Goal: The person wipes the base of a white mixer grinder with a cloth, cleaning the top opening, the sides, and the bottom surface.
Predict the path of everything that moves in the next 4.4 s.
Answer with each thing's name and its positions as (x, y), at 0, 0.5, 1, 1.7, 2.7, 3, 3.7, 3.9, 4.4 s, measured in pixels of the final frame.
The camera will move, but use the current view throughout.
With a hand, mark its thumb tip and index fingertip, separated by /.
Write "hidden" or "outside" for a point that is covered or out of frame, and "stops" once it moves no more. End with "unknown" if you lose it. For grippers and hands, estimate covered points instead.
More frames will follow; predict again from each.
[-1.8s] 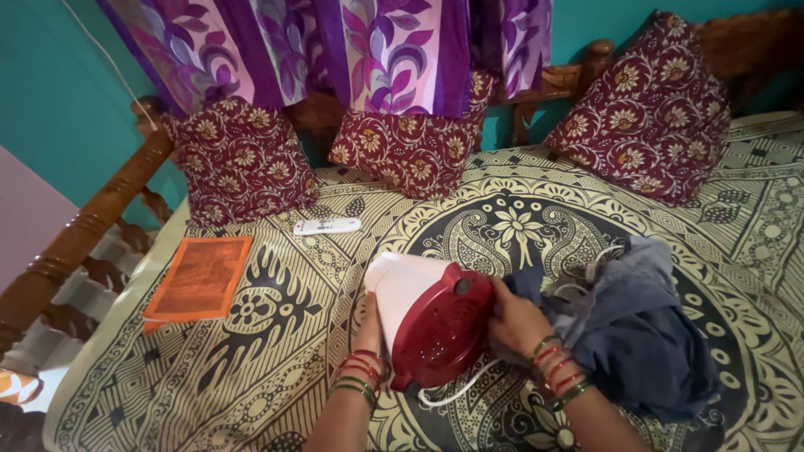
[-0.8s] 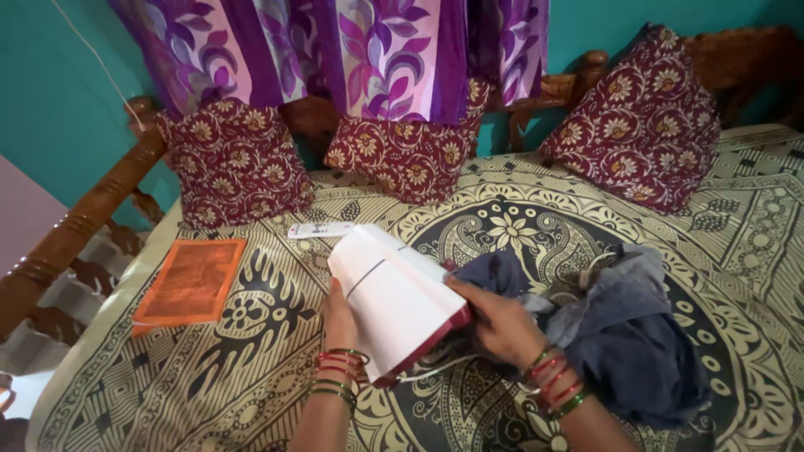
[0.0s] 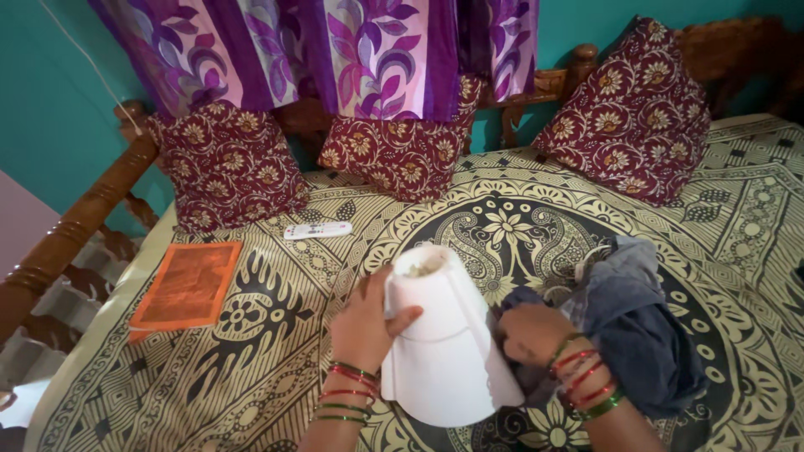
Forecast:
white mixer grinder base with maroon bottom: (442, 339) (456, 373) (462, 367) (472, 365) stops
blue-grey cloth: (572, 324) (546, 269) (570, 321) (570, 322) (568, 320) (568, 316) (567, 323) (571, 317) (573, 317)
left hand: (422, 306)/(385, 265) (417, 315)/(404, 304) (408, 303)/(407, 306) (443, 326)/(446, 294) (440, 334)/(430, 279) (439, 335)/(428, 280) (440, 331)/(441, 290) (439, 334)/(434, 285) (440, 331)/(435, 285)
right hand: (516, 340)/(510, 337) (517, 299)/(506, 248) (493, 288)/(480, 277) (485, 309)/(470, 294) (482, 308)/(469, 289) (485, 289)/(465, 289) (483, 306)/(472, 296) (493, 295)/(478, 285) (490, 287)/(472, 283)

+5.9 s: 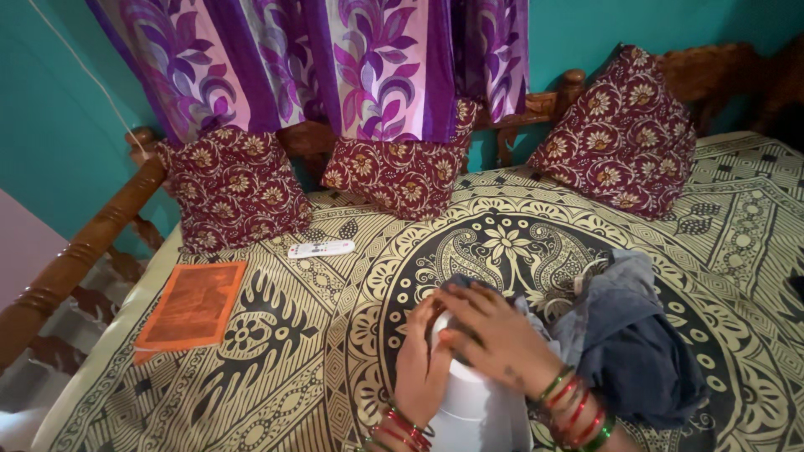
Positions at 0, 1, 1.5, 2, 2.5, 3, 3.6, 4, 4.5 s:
white mixer grinder base with maroon bottom: (475, 395) (477, 378) (472, 376) (451, 384) (435, 395) (407, 346) (436, 351) (444, 336) (440, 335)
blue-grey cloth: (560, 334) (570, 332) (562, 341) (562, 347) (553, 348) (556, 317) (538, 346) stops
left hand: (443, 338)/(431, 301) (443, 341)/(446, 312) (438, 332)/(442, 306) (429, 348)/(444, 309) (398, 363)/(415, 323) (331, 322)/(333, 292) (429, 304)/(409, 276) (420, 296)/(400, 273) (419, 294)/(402, 272)
right hand: (446, 339)/(439, 295) (481, 297)/(462, 313) (493, 304)/(475, 308) (493, 309)/(477, 311) (475, 320)/(461, 318) (593, 256)/(571, 257) (457, 324)/(456, 290) (495, 319)/(496, 300) (477, 317)/(482, 290)

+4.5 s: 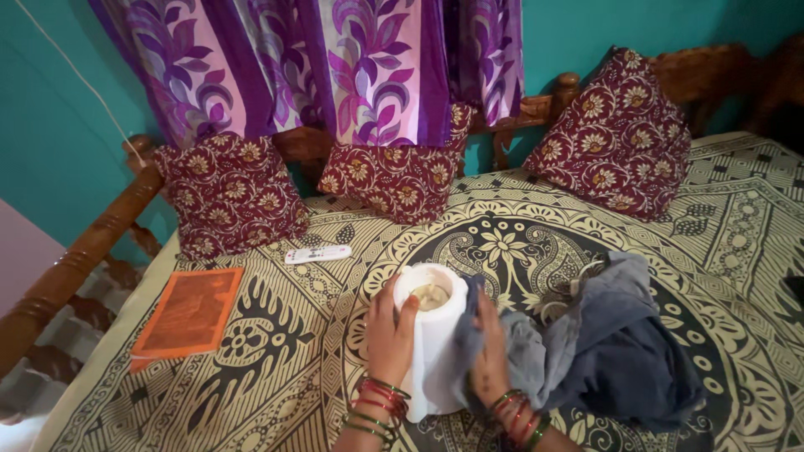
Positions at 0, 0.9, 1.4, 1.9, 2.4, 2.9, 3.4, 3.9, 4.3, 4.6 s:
white mixer grinder base with maroon bottom: (433, 339) (447, 365) (461, 388) (458, 385) (458, 378) (440, 379) (456, 382) stops
blue-grey cloth: (533, 352) (547, 341) (549, 340) (550, 340) (548, 336) (528, 340) (541, 336) (532, 330) (536, 330) (555, 344)
left hand: (412, 298)/(395, 276) (425, 337)/(410, 324) (480, 395)/(454, 362) (474, 398)/(450, 365) (475, 389)/(451, 357) (466, 404)/(441, 322) (471, 407)/(458, 328) (474, 405)/(460, 331) (474, 405)/(459, 329) (471, 405)/(467, 355)
right hand: (471, 320)/(476, 293) (477, 315)/(459, 308) (460, 318)/(450, 316) (463, 314)/(455, 311) (467, 311)/(458, 310) (447, 355)/(439, 351) (470, 346)/(447, 332) (465, 337)/(445, 325) (474, 340)/(452, 323) (478, 313)/(471, 286)

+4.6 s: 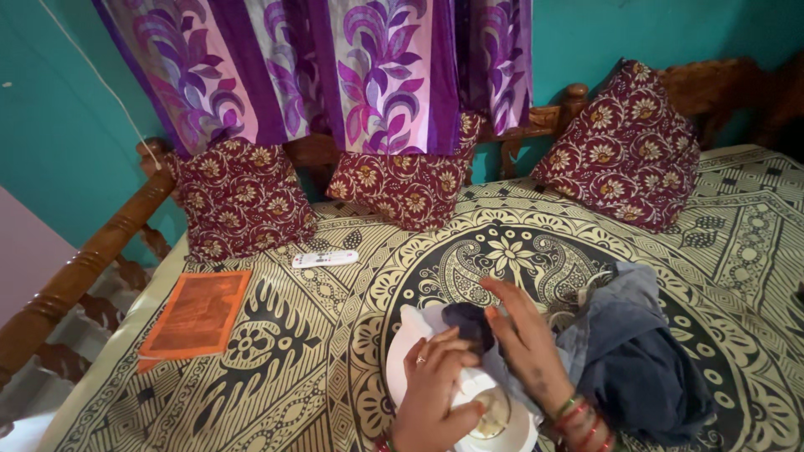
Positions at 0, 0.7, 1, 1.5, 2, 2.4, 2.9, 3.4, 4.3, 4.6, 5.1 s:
white mixer grinder base with maroon bottom: (467, 383) (457, 377) (464, 369) (466, 367) (459, 368) (456, 371) (465, 368) (467, 368) (461, 366) (465, 366) (459, 368)
left hand: (480, 411)/(476, 360) (482, 408)/(467, 349) (476, 398)/(462, 345) (473, 395)/(459, 347) (459, 395)/(451, 348) (455, 395)/(449, 344) (463, 397)/(458, 350) (466, 397)/(459, 350) (459, 390)/(452, 346) stops
right hand: (488, 319)/(481, 292) (465, 389)/(449, 312) (490, 327)/(472, 284) (500, 315)/(478, 280) (497, 313)/(480, 283) (495, 339)/(467, 288) (497, 309)/(482, 277) (492, 306)/(484, 278) (493, 328)/(483, 288) (491, 311)/(482, 280) (494, 332)/(476, 292)

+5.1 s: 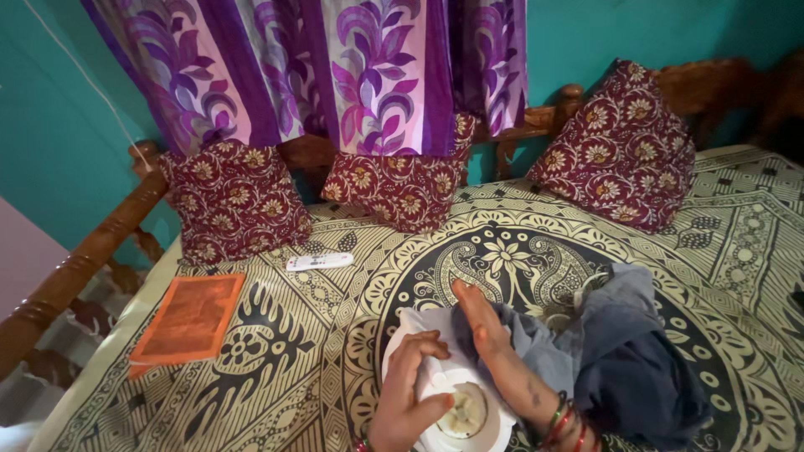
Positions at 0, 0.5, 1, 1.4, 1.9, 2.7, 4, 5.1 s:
right hand: (485, 339)/(468, 298) (487, 322)/(469, 289) (487, 308)/(480, 287) (477, 324)/(454, 286) (475, 335)/(454, 293) (479, 328)/(464, 285) (486, 324)/(468, 288) (480, 310)/(470, 278)

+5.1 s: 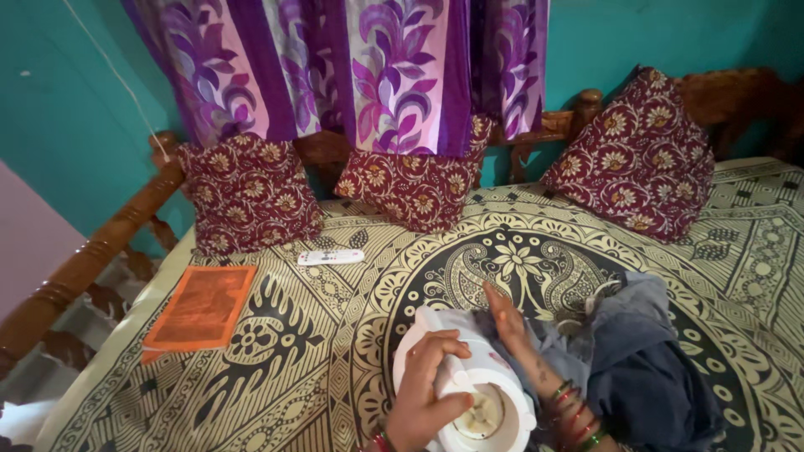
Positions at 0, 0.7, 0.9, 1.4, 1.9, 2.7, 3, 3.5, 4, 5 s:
blue-grey cloth: (560, 352) (563, 355) (566, 356) (565, 358) (570, 361) (573, 358) (575, 363) (571, 360) (576, 360) (573, 354)
right hand: (495, 313)/(485, 280) (501, 313)/(491, 283) (504, 312)/(497, 285) (500, 315)/(494, 280) (507, 332)/(494, 284) (513, 321)/(508, 278) (514, 313)/(526, 285) (509, 308)/(510, 271) (503, 318)/(504, 279) (505, 305)/(506, 279)

